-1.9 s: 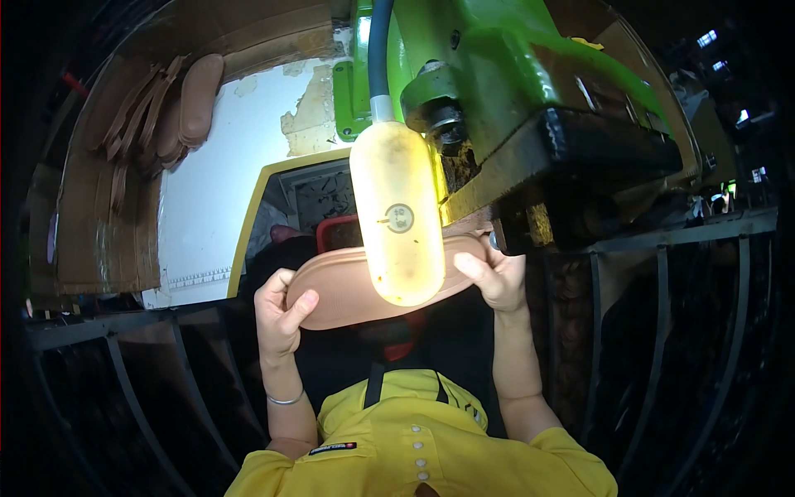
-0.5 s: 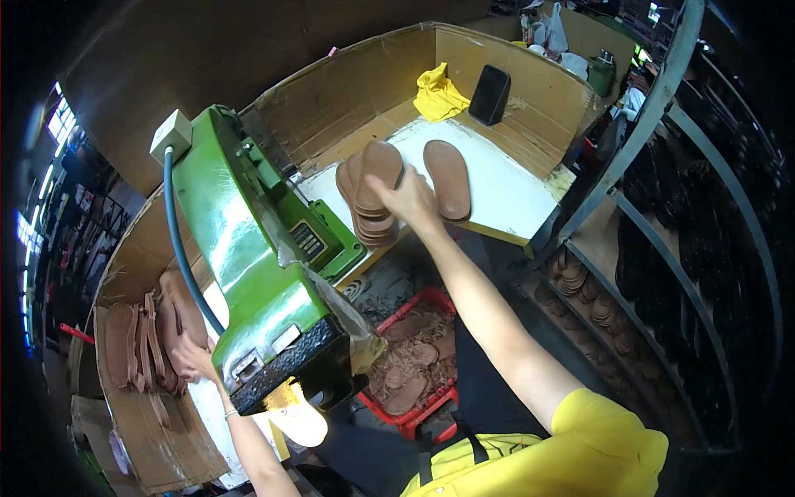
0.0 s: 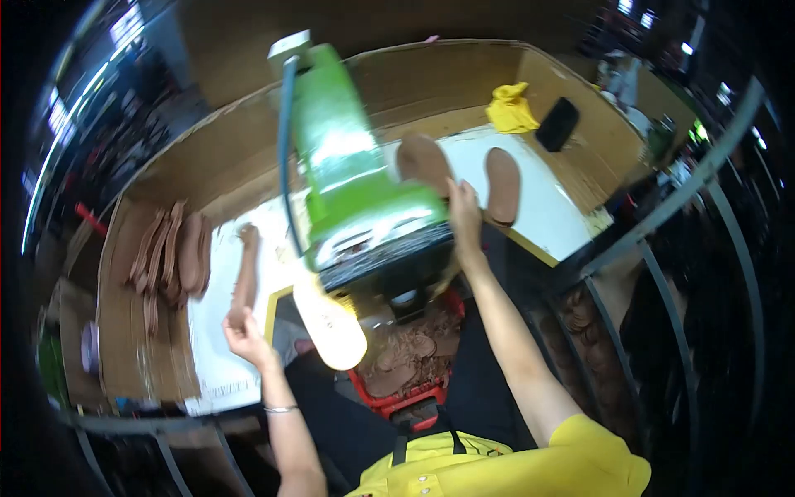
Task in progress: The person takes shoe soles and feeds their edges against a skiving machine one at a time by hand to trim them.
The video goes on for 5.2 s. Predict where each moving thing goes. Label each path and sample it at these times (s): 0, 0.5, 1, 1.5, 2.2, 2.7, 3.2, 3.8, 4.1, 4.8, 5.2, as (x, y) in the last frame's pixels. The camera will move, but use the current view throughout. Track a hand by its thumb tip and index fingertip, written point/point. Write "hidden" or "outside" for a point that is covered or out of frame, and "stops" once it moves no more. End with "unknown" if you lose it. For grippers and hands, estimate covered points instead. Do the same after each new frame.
brown shoe sole: (245, 278) (424, 368) (442, 343) (365, 363) (418, 373) (438, 332) (349, 355) (369, 376) (421, 370) stops
left hand: (245, 314)/(235, 309) (426, 349)/(421, 335) (410, 340)/(402, 331) (341, 385)/(337, 377) (398, 354)/(390, 337) (405, 349)/(397, 327) (307, 363)/(300, 356) (344, 398)/(339, 397) (397, 357)/(383, 351) (395, 341)/(387, 334) (366, 364)/(349, 343)
right hand: (424, 213)/(448, 186) (437, 394)/(436, 372) (501, 343)/(506, 318) (428, 328)/(431, 297) (461, 415)/(458, 398) (506, 271)/(507, 257) (423, 325)/(420, 300) (414, 342)/(432, 313) (458, 383)/(456, 372) (434, 423)/(432, 417) (482, 370)/(487, 359)

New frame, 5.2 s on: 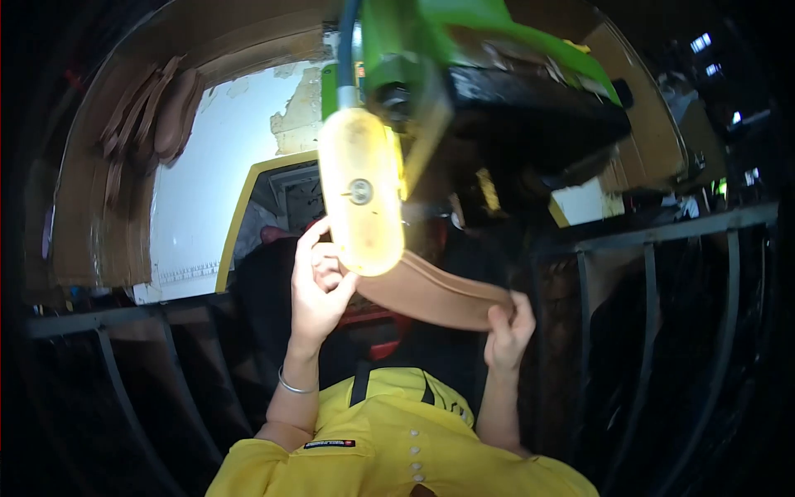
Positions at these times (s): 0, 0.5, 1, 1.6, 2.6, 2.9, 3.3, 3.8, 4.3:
brown shoe sole: (429, 293) (413, 274) (408, 291) (563, 181) (522, 101) (522, 101) (522, 101) hidden hidden
brown shoe sole: (176, 114) (176, 114) (176, 114) (176, 114) (178, 115) (216, 220) (413, 300) (441, 295) (437, 258)
left hand: (355, 271)/(342, 240) (422, 259)/(414, 246) (380, 264)/(378, 259) (256, 169)/(244, 156) (168, 136)/(159, 139) (181, 231)/(155, 205) (399, 286)/(398, 271) (420, 258)/(414, 238) (385, 257)/(378, 236)
right hand: (479, 311)/(488, 300) (445, 252)/(467, 233) (409, 251)/(436, 237) (614, 209)/(621, 205) (488, 107)/(498, 96) (488, 127)/(506, 115) (426, 345)/(421, 325) (444, 345)/(445, 320) (504, 242)/(514, 221)

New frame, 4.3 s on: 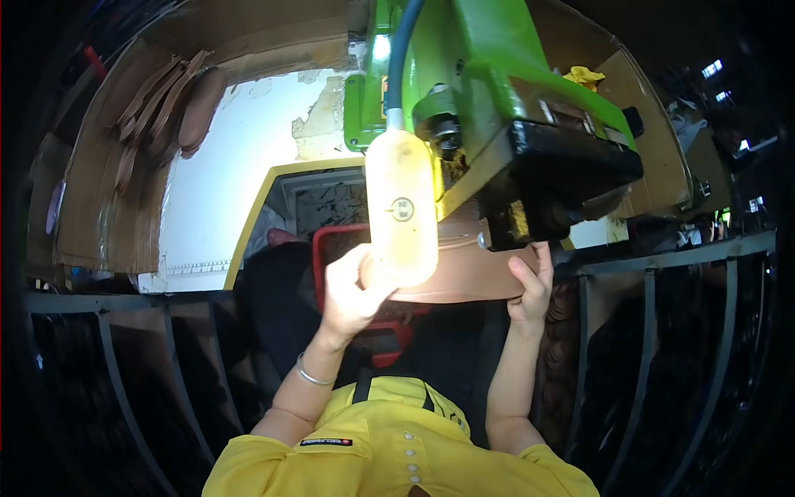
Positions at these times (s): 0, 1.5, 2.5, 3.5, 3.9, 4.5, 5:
brown shoe sole: (450, 273) (446, 288) (427, 321) (364, 278) (403, 309) (427, 300) (617, 154)
left hand: (401, 269)/(396, 249) (423, 279)/(414, 253) (395, 274)/(395, 264) (295, 273)/(286, 261) (383, 348)/(371, 342) (406, 288)/(395, 273) (198, 121)/(175, 117)
right hand: (513, 262)/(523, 243) (465, 321)/(467, 302) (441, 376)/(441, 351) (439, 260)/(448, 230) (410, 258)/(422, 230) (430, 262)/(462, 250) (622, 196)/(636, 196)

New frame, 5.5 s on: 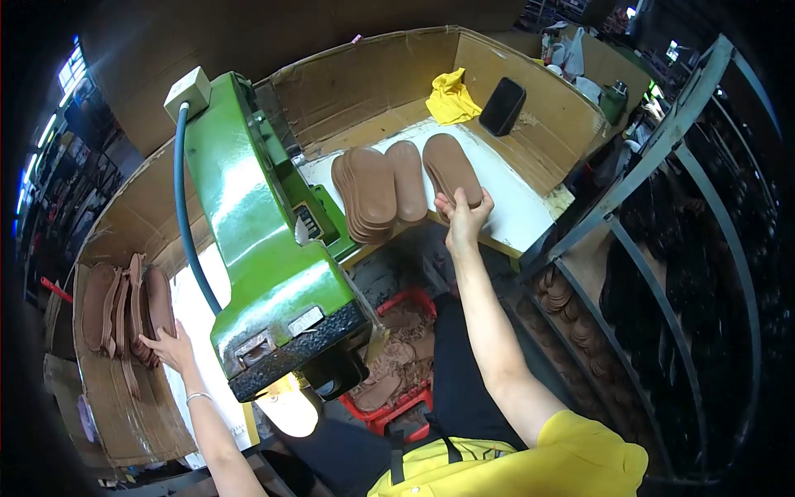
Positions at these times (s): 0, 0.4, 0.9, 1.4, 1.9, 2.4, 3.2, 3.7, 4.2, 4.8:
brown shoe sole: (452, 171) (405, 173) hidden hidden hidden hidden hidden hidden hidden hidden
brown shoe sole: (159, 303) (160, 302) (273, 392) (411, 391) (426, 379) (427, 349) (365, 380) (359, 414) (415, 395) (384, 374)
left hand: (174, 322)/(158, 326) (176, 322)/(163, 326) (269, 431)/(227, 413) (400, 381)/(393, 371) (374, 378)/(360, 357) (389, 370)/(372, 351) (317, 406)/(303, 386) (348, 445)/(340, 427) (379, 378)/(375, 370) (339, 403)/(327, 382)
right hand: (461, 186)/(478, 188) (406, 204)/(425, 191) (389, 342)/(385, 330) (427, 426)/(420, 406) (481, 376)/(484, 361) (484, 314)/(485, 295) (442, 305)/(432, 289) (349, 374)/(352, 345) (432, 433)/(426, 412) (436, 326)/(436, 302)

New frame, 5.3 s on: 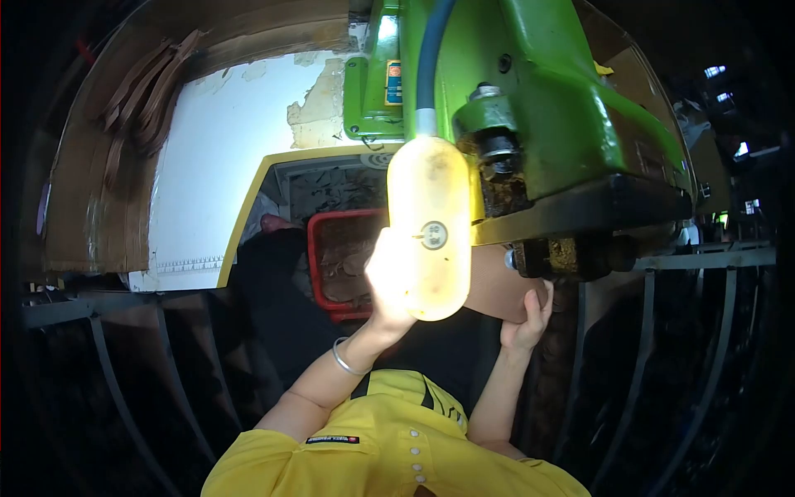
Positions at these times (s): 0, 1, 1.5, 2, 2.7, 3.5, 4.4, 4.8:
brown shoe sole: (487, 281) (413, 309) (459, 304) (429, 272) (480, 268) (439, 267) (565, 143) hidden
stack of brown shoe soles: hidden hidden hidden hidden hidden hidden (174, 77) (141, 98)
left hand: (430, 267)/(420, 253) (420, 293)/(416, 265) (427, 273)/(430, 258) (357, 277)/(353, 245) (424, 271)/(420, 256) (377, 274)/(372, 244) (323, 233)/(324, 225) (145, 118)/(116, 115)
right hand: (529, 292)/(535, 279) (425, 268)/(447, 235) (489, 340)/(496, 327) (512, 250)/(522, 235) (569, 230)/(576, 217) (527, 241)/(535, 221) (571, 157)/(575, 152) (472, 87)/(484, 80)

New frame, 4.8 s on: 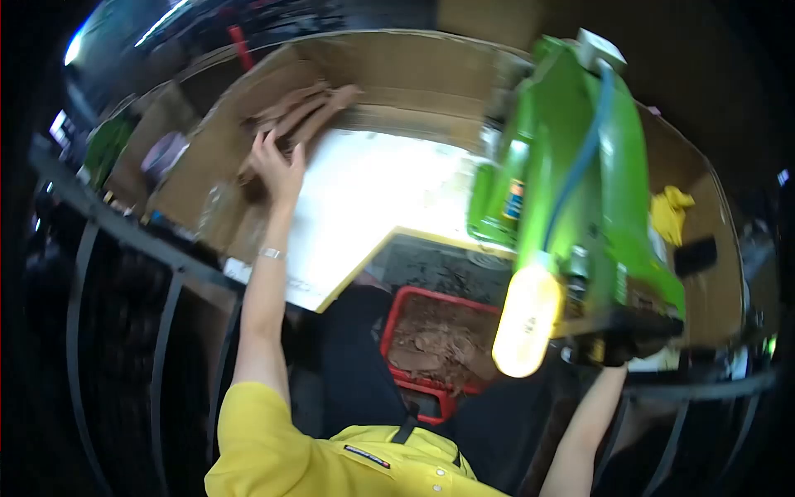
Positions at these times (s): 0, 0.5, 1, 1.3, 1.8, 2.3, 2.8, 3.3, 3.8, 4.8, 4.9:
brown shoe sole: hidden hidden (386, 186) (378, 225) (479, 375) (505, 392) (535, 380) (460, 369) (497, 389) (458, 350) (453, 356)
stack of brown shoe soles: (302, 128) (300, 122) (396, 197) stops
left hand: (302, 147)/(277, 130) (291, 150)/(273, 133) (369, 213)/(343, 190) (375, 262)/(356, 253) (441, 381)/(457, 352) (522, 361)/(519, 353) (496, 362)/(500, 341) (400, 365)/(403, 355) (497, 364)/(502, 346) (411, 323)/(416, 302) (396, 327)/(398, 310)
right hand: (573, 214)/(583, 208) (597, 217)/(603, 215) (634, 324)/(637, 324) (553, 367)/(553, 357) (518, 396)/(526, 375) (462, 432)/(476, 405) (572, 400)/(588, 385) (528, 368)/(546, 344) (483, 410)/(494, 391) (535, 358)/(542, 339) (521, 354)/(527, 337)

